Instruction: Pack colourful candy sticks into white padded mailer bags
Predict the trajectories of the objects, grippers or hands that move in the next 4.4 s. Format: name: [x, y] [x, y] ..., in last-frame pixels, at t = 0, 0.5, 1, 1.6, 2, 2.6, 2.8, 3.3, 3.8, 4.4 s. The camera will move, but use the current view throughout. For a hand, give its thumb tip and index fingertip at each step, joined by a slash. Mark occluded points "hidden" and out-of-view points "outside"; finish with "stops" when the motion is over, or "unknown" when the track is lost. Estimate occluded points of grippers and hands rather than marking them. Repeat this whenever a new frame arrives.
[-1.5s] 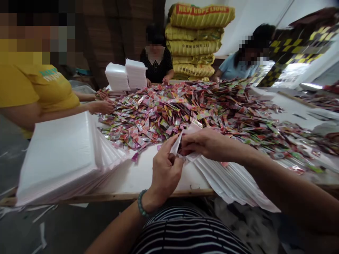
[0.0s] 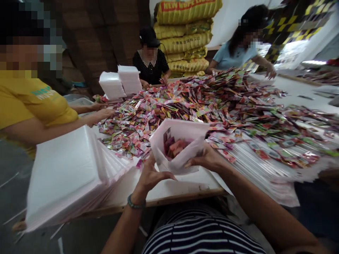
white padded mailer bag: [177, 148] [186, 154] [195, 161] [197, 172] [191, 186] [181, 180] [180, 181] [181, 186] [182, 187] [182, 190]
bunch of colourful candy sticks: [176, 147] [186, 153] hidden hidden hidden hidden hidden hidden hidden hidden
left hand: [178, 176]/[169, 151] [187, 176]/[179, 156] [191, 174]/[184, 155] [178, 148]/[183, 148] [174, 154]/[177, 152] [163, 152]/[162, 151] [160, 153]/[160, 152] [168, 163]/[165, 161] [159, 169]/[165, 160] [159, 174]/[169, 167]
right hand: [184, 167]/[181, 154] [210, 144]/[208, 130] [184, 164]/[185, 169] [206, 150]/[213, 154] [173, 150]/[169, 148] [248, 207]/[247, 208] [189, 163]/[188, 154] [182, 161]/[181, 156] [194, 164]/[189, 166] [197, 175]/[192, 171]

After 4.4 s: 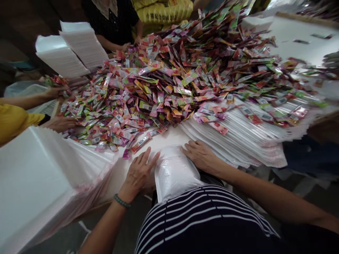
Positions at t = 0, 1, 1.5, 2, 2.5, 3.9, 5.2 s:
bunch of colourful candy sticks: hidden hidden hidden hidden hidden [167, 160] [165, 168]
left hand: [148, 163]/[158, 152] [168, 158]/[165, 151] unknown
right hand: [188, 155]/[183, 151] [180, 150]/[172, 143] unknown

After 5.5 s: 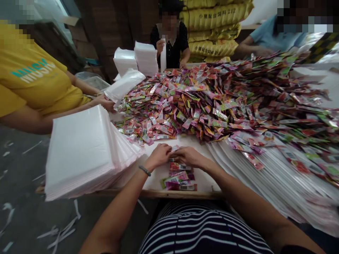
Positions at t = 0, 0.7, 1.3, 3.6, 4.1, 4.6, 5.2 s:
stack of white padded mailers: [89, 152] [89, 152] [89, 152] hidden hidden [90, 160] [90, 160]
bunch of colourful candy sticks: [180, 176] [180, 172] [175, 170] hidden [193, 159] [192, 157] [192, 153]
left hand: [172, 153]/[172, 152] [171, 164]/[179, 155] [172, 177]/[171, 157] unknown

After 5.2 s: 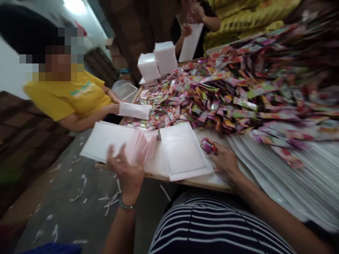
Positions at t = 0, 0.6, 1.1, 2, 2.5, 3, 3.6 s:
white padded mailer bag: [184, 151] [184, 144] [180, 136] [177, 134] [174, 133] [185, 132] [169, 127]
bunch of colourful candy sticks: [209, 147] [213, 154] [200, 153] [198, 150] [194, 151] [188, 144] [174, 130]
left hand: [142, 153]/[131, 145] [182, 161]/[186, 158] [189, 145]/[189, 146] [191, 149]/[195, 142] [191, 144]/[195, 140] [189, 123]/[192, 121] [159, 119]/[161, 117]
right hand: [211, 153]/[209, 142] [215, 163]/[211, 145] [208, 160]/[199, 149] [198, 155]/[197, 146] [200, 157]/[191, 146] [195, 144]/[189, 128] [185, 134]/[180, 123]

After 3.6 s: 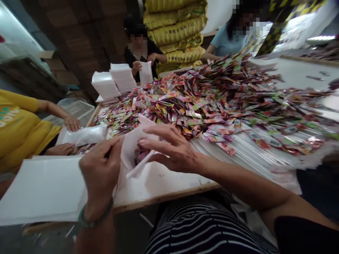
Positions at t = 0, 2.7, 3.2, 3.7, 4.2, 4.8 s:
white padded mailer bag: [137, 150] [154, 173] stops
bunch of colourful candy sticks: hidden [199, 166] [196, 157] [209, 162] [201, 167] [201, 168]
left hand: [124, 142]/[127, 140] [190, 159]/[192, 161] [190, 159]/[192, 159] [193, 165]/[200, 159] [192, 165]/[196, 164] [191, 167]/[197, 166]
right hand: [153, 153]/[147, 143] [220, 144]/[213, 145] [201, 153]/[197, 152] [206, 150]/[206, 148] [199, 152]/[193, 152] [194, 108]/[195, 111]

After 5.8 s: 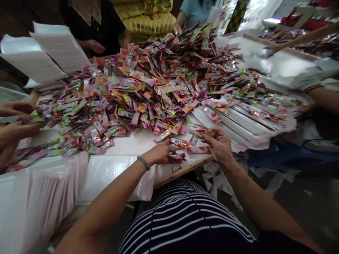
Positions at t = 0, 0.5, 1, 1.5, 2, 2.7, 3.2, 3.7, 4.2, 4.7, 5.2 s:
white padded mailer bag: [118, 178] [118, 178] [118, 178] [119, 177] [116, 178] [108, 189] [113, 170] [132, 138] [142, 141] [147, 141] [156, 151]
bunch of colourful candy sticks: [177, 155] [178, 155] [175, 156] [165, 159] [150, 168] [151, 170] [146, 157] [138, 139] [145, 141] [151, 138] hidden
left hand: [173, 161]/[176, 156] [164, 163]/[173, 153] [168, 157]/[173, 141] [137, 189]/[140, 187] [140, 184]/[138, 161] [146, 181]/[145, 153] [124, 163]/[114, 139] [141, 162]/[118, 139] [147, 163]/[140, 138] [153, 169]/[144, 142] [151, 153]/[151, 152]
right hand: [203, 134]/[209, 132] [185, 145]/[177, 138] [174, 162]/[168, 149] [176, 158]/[162, 152] [156, 168]/[145, 163] [153, 176]/[149, 174] [127, 161]/[122, 163] [149, 154]/[147, 147] [154, 157]/[152, 141] [154, 173]/[144, 139] unknown

